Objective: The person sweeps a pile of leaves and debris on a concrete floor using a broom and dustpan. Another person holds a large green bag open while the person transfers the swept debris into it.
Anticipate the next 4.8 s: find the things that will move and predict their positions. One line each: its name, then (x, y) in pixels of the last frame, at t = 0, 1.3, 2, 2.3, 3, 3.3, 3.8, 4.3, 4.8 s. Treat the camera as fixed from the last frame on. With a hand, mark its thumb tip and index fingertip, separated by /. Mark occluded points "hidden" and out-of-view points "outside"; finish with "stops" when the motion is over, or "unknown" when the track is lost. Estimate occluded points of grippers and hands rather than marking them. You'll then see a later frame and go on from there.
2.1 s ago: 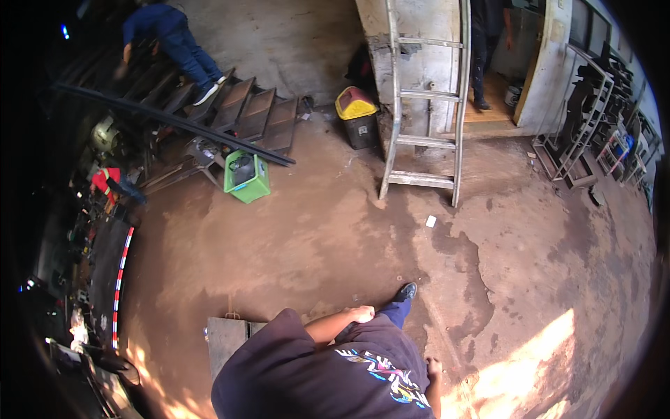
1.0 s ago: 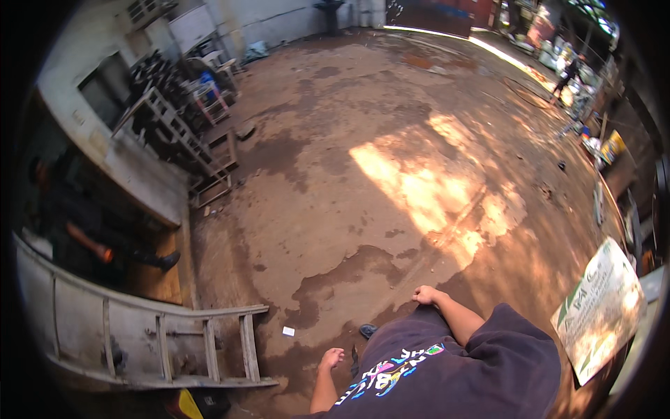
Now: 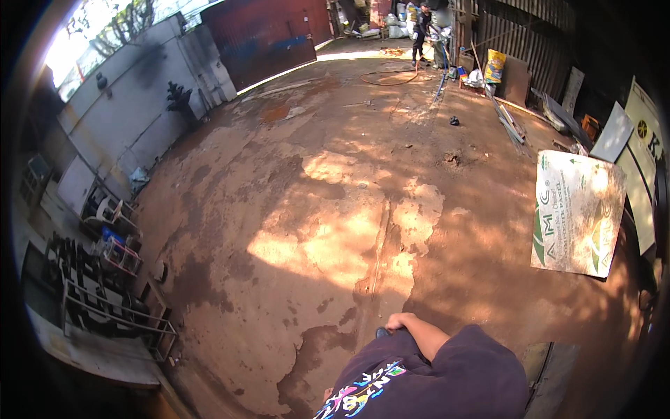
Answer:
left hand: (335, 386)/(333, 387) (337, 227)/(338, 232) (352, 148)/(352, 153) (353, 134)/(353, 138) (360, 83)/(361, 86) (356, 73)/(356, 76) (360, 79)/(359, 82) (373, 56)/(373, 58) (367, 48)/(368, 50)
right hand: (387, 330)/(392, 331) (404, 215)/(404, 219) (401, 168)/(404, 171) (387, 107)/(386, 109) (386, 102)/(384, 104) (387, 98)/(386, 99) (381, 56)/(380, 57) (396, 55)/(396, 56) (391, 60)/(392, 62)

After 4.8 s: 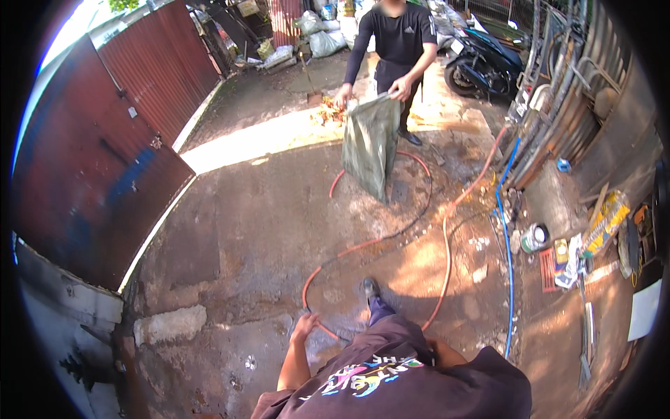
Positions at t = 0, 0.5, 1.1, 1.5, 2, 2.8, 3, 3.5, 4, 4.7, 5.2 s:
straw stick broom: hidden hidden hidden (442, 118) (442, 118) (442, 118) (442, 118) (443, 117) (417, 64) (360, 20) (328, 26)
long-handled brown dustpan: (312, 91) (312, 91) (312, 91) (312, 91) (312, 91) (312, 91) (312, 91) (312, 91) (312, 91) (312, 91) (318, 77)
left hand: (315, 314)/(319, 314) (312, 283)/(313, 287) (276, 173)/(279, 176) (273, 179)/(277, 181) (292, 116)/(294, 119) (336, 90)/(334, 93) (356, 80)/(355, 82) (378, 87)/(377, 84) (375, 86)/(373, 89) (353, 62)/(353, 64) (321, 57)/(317, 63)
right hand: (416, 339)/(416, 341) (357, 188)/(356, 192) (340, 188)/(341, 193) (320, 133)/(320, 136) (355, 99)/(355, 102) (391, 109)/(389, 111) (411, 115)/(409, 117) (433, 134)/(439, 139) (416, 79)/(416, 84) (374, 31)/(372, 36) (343, 35)/(343, 35)

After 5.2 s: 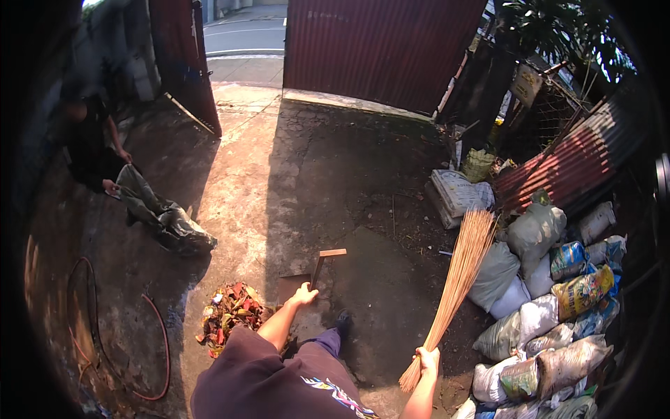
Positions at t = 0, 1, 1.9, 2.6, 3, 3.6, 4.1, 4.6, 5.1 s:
straw stick broom: (450, 299) (396, 206) (301, 258) (204, 293) (221, 335) (210, 324) (244, 358) (247, 368) (214, 343)
long-handled brown dustpan: (312, 283) (304, 295) (303, 379) (274, 395) (273, 388) (275, 389) (284, 384) (289, 383) (297, 384)
pile of dry leaves and debris: (232, 314) (232, 314) (232, 314) (232, 314) (237, 331) (236, 338) (241, 340) (237, 344) (240, 351)
left hand: (317, 291)/(306, 282) (318, 268)/(306, 280) (308, 395)/(294, 400) (260, 406)/(246, 401) (245, 395)/(233, 392) (256, 401)/(245, 400) (268, 404)/(264, 406) (272, 401)/(270, 404) (308, 410)/(296, 417)
right hand: (418, 348)/(424, 345) (425, 235)/(426, 237) (326, 256)/(321, 252) (232, 290)/(229, 286) (252, 333)/(249, 328) (243, 313)/(236, 308) (278, 351)/(270, 346) (281, 353)/(274, 349) (246, 329)/(236, 320)

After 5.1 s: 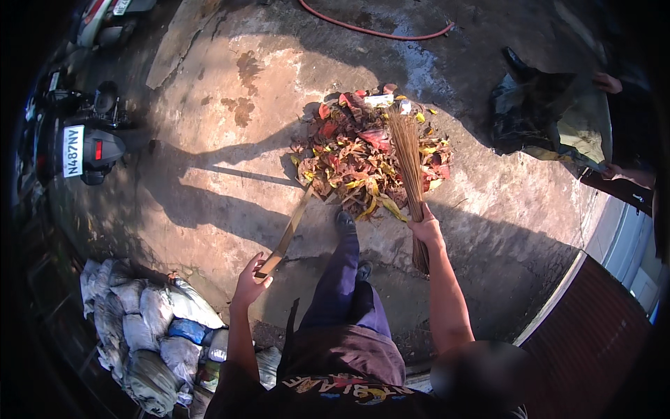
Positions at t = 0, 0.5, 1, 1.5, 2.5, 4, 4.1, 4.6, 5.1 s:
straw stick broom: (411, 189) (355, 204) (364, 224) (434, 258) (543, 255) (583, 290) (583, 280) (591, 263) (598, 232)
long-handled brown dustpan: (304, 202) (300, 207) (297, 212) (378, 257) (592, 242) hidden hidden (651, 251) (646, 216)
pile of dry leaves and debris: (366, 152) (360, 149) (362, 152) (391, 158) (495, 139) (577, 153) (572, 153) (572, 150) (568, 138)
left hand: (272, 279)/(262, 253) (305, 236)/(286, 222) (299, 221)/(293, 223) (360, 277)/(340, 279) (630, 217)/(626, 226) unknown
right hand: (409, 223)/(422, 202) (364, 246)/(370, 224) (385, 278)/(389, 247) (453, 343)/(463, 306) (521, 325)/(534, 292) (542, 358)/(562, 328) (542, 349)/(561, 320) (552, 335)/(570, 308) (567, 297)/(580, 271)

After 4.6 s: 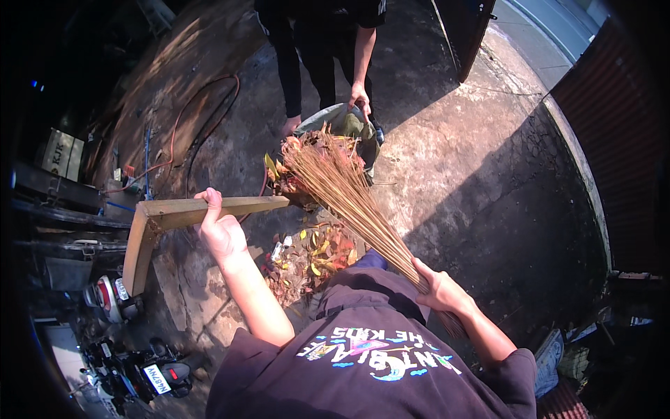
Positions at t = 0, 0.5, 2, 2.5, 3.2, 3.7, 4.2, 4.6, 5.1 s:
straw stick broom: (366, 220) (363, 185) (382, 178) (390, 182) (427, 199) (461, 212) (375, 231) (373, 239) (342, 275)
long-handled brown dustpan: (262, 203) (284, 161) (323, 121) (320, 137) (318, 140) (310, 245) (335, 327) (337, 362) (322, 353)
pile of dry leaves and debris: (317, 168) (322, 155) (320, 244) (320, 244) (320, 244) (320, 244) (320, 244) (320, 244) (289, 303)
left hand: (210, 190)/(208, 194) (244, 137)/(242, 142) (336, 80)/(329, 81) (358, 77)/(350, 78) (347, 54)/(334, 53) (160, 311)/(164, 322) (336, 357)/(337, 362) (339, 371)/(342, 375) (331, 356)/(329, 359)
right hand: (417, 299)/(416, 258) (406, 254)/(404, 216) (407, 222)/(408, 192) (422, 243)/(424, 211) (472, 261)/(460, 232) (477, 241)/(470, 226) (378, 242)/(380, 238) (387, 253)/(385, 235) (357, 281)/(354, 277)

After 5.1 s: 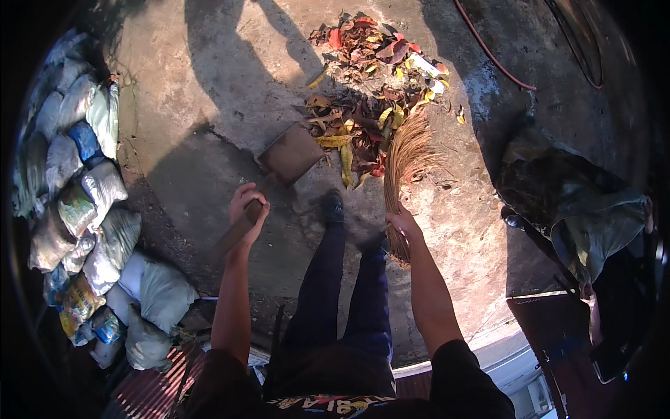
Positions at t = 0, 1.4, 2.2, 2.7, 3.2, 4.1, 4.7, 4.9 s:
straw stick broom: (397, 186) (356, 222) (366, 149) (392, 187) (358, 191) (371, 249) (479, 295) (515, 315)
long-handled brown dustpan: (269, 180) (305, 206) (302, 212) (300, 216) (305, 222) (307, 246) (533, 382) (584, 398)
pile of dry leaves and debris: (366, 103) (350, 111) (329, 128) (307, 140) (312, 145) (348, 226) (603, 363) hidden
left hand: (267, 202)/(260, 200) (312, 219)/(307, 218) (308, 241)/(299, 239) (310, 253)/(296, 241) (301, 273)/(294, 257) (328, 268)/(310, 267) outside unknown
right hand: (388, 216)/(391, 203) (361, 273)/(375, 242) (372, 196)/(381, 168) (411, 243)/(420, 204) (374, 247)/(380, 217) (399, 331)/(404, 295) (451, 366)/(471, 339) (468, 378)/(492, 355)

